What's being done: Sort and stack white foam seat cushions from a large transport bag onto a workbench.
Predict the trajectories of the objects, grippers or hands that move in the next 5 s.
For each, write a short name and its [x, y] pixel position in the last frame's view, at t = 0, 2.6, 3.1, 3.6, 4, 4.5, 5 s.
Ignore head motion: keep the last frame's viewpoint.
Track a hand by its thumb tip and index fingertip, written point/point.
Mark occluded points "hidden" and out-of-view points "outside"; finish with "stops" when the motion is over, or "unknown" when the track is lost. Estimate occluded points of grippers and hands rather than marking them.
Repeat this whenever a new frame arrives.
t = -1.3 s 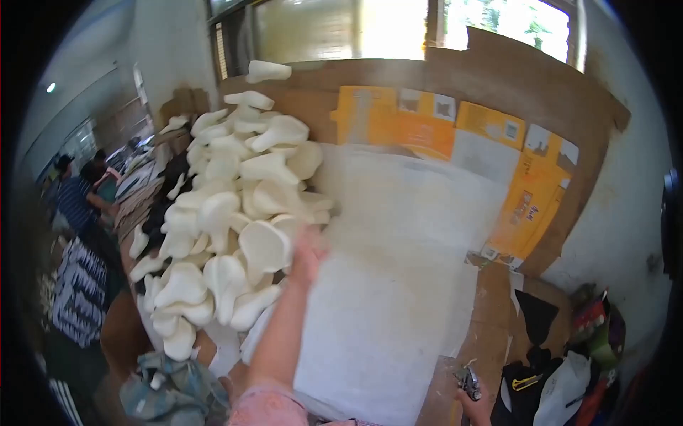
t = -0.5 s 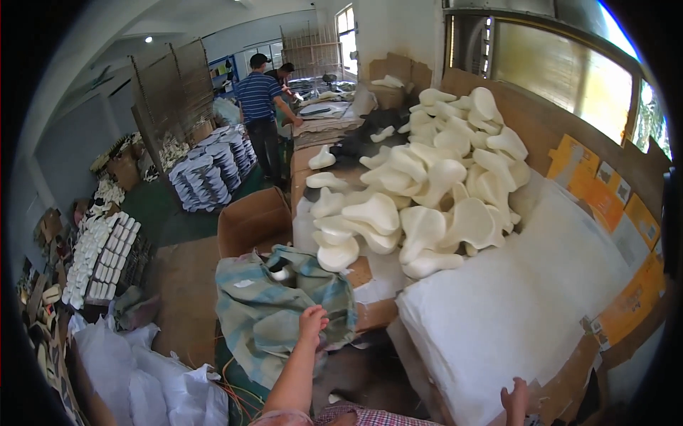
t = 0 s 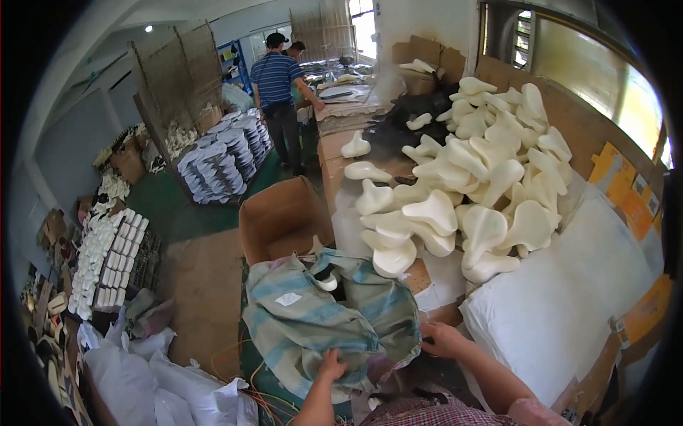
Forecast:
striped woven sack: [329, 317] [300, 329] [327, 324] [314, 318] [331, 321] [334, 323] [333, 307]
white foam saddle cushion: hidden hidden [323, 298] [320, 296] [458, 307] [578, 248] [576, 294]
left hand: [348, 363]/[336, 348] [301, 342]/[294, 334] [308, 329]/[306, 322] [252, 301]/[236, 285] [255, 313]/[242, 302] [284, 326]/[278, 319] [265, 286]/[263, 275]
right hand: [422, 347]/[420, 331] [600, 254]/[603, 248] [366, 328]/[364, 320] [333, 315]/[335, 307] [496, 312]/[489, 297] [561, 267]/[559, 252] [319, 313]/[320, 319]

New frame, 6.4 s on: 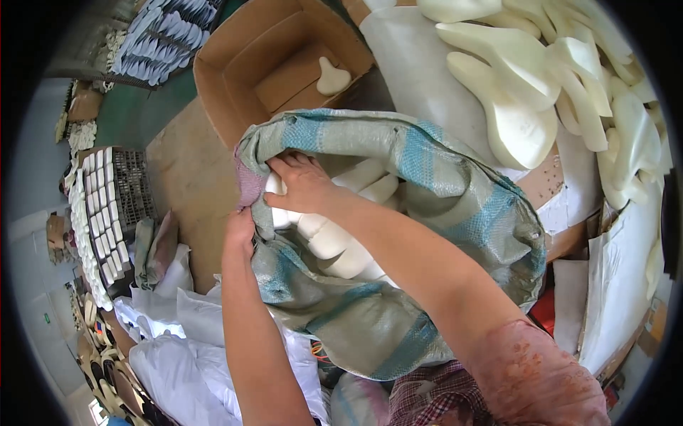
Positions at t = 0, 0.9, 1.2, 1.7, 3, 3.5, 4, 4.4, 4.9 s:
striped woven sack: [384, 243] [358, 243] [388, 249] stops
stack of white foam saddle cushions: [315, 224] [326, 225] [318, 234] [601, 244] [656, 245] [654, 247] [651, 246] [654, 249] [650, 259]
left hand: [246, 203]/[250, 198] [271, 191]/[256, 180] [285, 245]/[264, 229] [606, 370]/[610, 371] [652, 271]/[665, 245] [651, 278]/[656, 242] [644, 282]/[652, 246] [644, 284]/[655, 250] [648, 285]/[660, 251]
right hand: [274, 196]/[274, 164] [336, 212]/[351, 194] [355, 245]/[370, 238] [595, 263]/[586, 250] [664, 245]/[658, 240] [663, 229]/[659, 218] unknown

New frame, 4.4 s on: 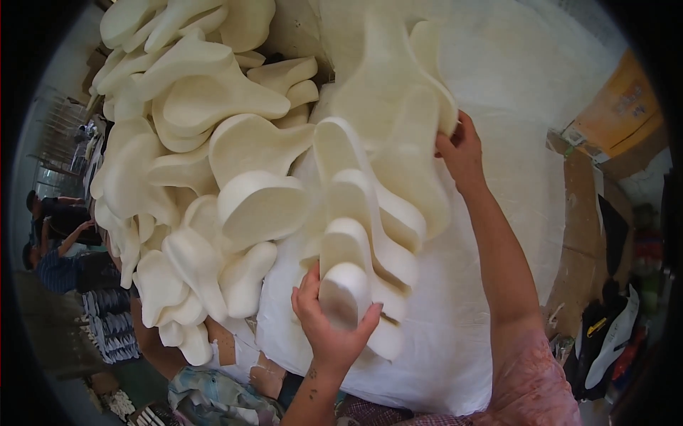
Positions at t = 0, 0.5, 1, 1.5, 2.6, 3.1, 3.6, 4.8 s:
stack of white foam saddle cushions: [368, 229] [347, 277] stops
stack of white foam saddle cushions: hidden hidden [245, 410] [264, 404] [268, 411] outside outside [518, 255]
left hand: [379, 311]/[319, 276] [310, 359]/[257, 328] [247, 415]/[245, 413] [246, 392]/[236, 388] [259, 416]/[247, 406] outside outside [487, 338]/[453, 331]
right hand: [429, 131]/[442, 108] [487, 213]/[494, 181] outside [305, 410]/[306, 400] [299, 415]/[317, 406] outside outside [531, 274]/[548, 231]

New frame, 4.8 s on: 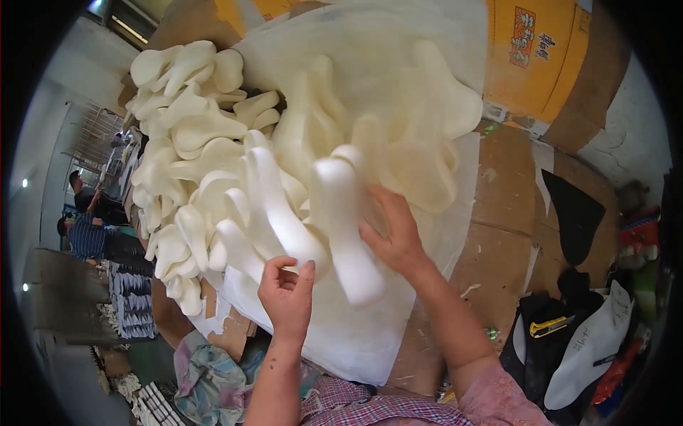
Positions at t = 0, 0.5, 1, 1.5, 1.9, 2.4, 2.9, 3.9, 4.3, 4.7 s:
stack of white foam saddle cushions: [347, 208] [340, 225] [353, 249] [333, 291] stops
stack of white foam saddle cushions: hidden hidden hidden hidden hidden [262, 382] [278, 388] [264, 401] stops
left hand: [315, 269]/[294, 260] [283, 302]/[267, 306] [368, 356]/[363, 350] [230, 366]/[228, 364] [218, 374]/[217, 371] [239, 392]/[233, 381] [244, 386]/[242, 387] [254, 389]/[254, 380] [258, 400]/[261, 396] [259, 384]/[254, 374]
right hand: [361, 224]/[374, 186] [374, 224]/[380, 187] [377, 246]/[373, 223] [248, 314]/[241, 298] [236, 391]/[235, 390] [266, 378]/[268, 374] [280, 384]/[282, 380] [274, 385]/[280, 381] [271, 390]/[275, 386] [267, 390]/[270, 386]

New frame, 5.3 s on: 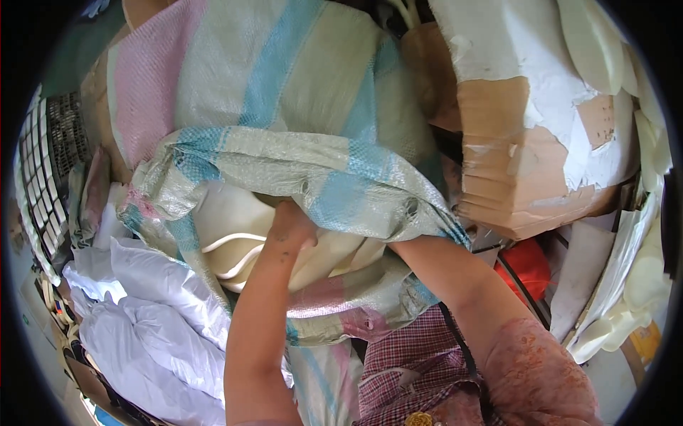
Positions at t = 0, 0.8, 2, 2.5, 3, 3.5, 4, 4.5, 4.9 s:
stack of white foam saddle cushions: [283, 243] [597, 253] [631, 286] [622, 289] stops

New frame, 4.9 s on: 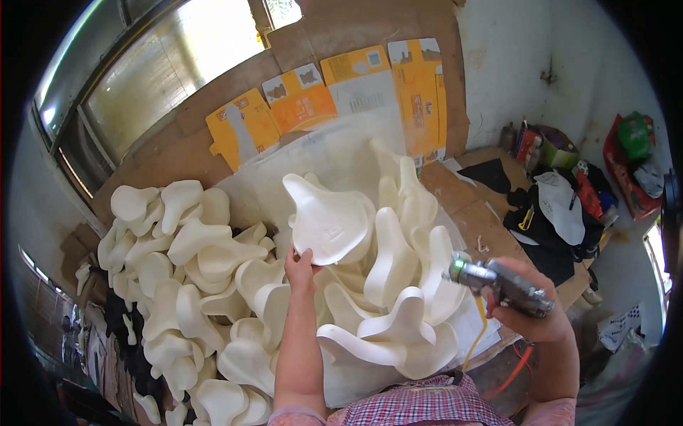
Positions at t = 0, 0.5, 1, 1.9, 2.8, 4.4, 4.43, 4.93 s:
metal spray gun: [499, 282] [485, 244] [464, 260] [497, 303] [507, 387] [500, 319] [495, 315] [428, 270]
white foam saddle cushion: [329, 220] [169, 178] [163, 210] stops
white foam saddle cushion: [353, 224] [353, 224] [340, 229] [209, 225] [203, 237] stops
white foam saddle cushion: [361, 347] [361, 347] [361, 347] [361, 347] [338, 339] [97, 236] [96, 240] hidden
white foam saddle cushion: hidden hidden hidden hidden [266, 225] [266, 225] [266, 225] [273, 209]
left hand: [311, 250]/[301, 242] [281, 227]/[283, 223] [336, 247]/[318, 242] [281, 355]/[274, 331] [315, 341]/[303, 335] [212, 248]/[206, 243] [221, 242]/[214, 237] [275, 218]/[267, 210]
right hand: [497, 310]/[496, 260] [484, 274]/[483, 229] [467, 289]/[461, 245] [500, 334]/[493, 286] [506, 414]/[505, 379] [498, 341]/[496, 305] [492, 336]/[491, 301] [422, 280]/[423, 267]

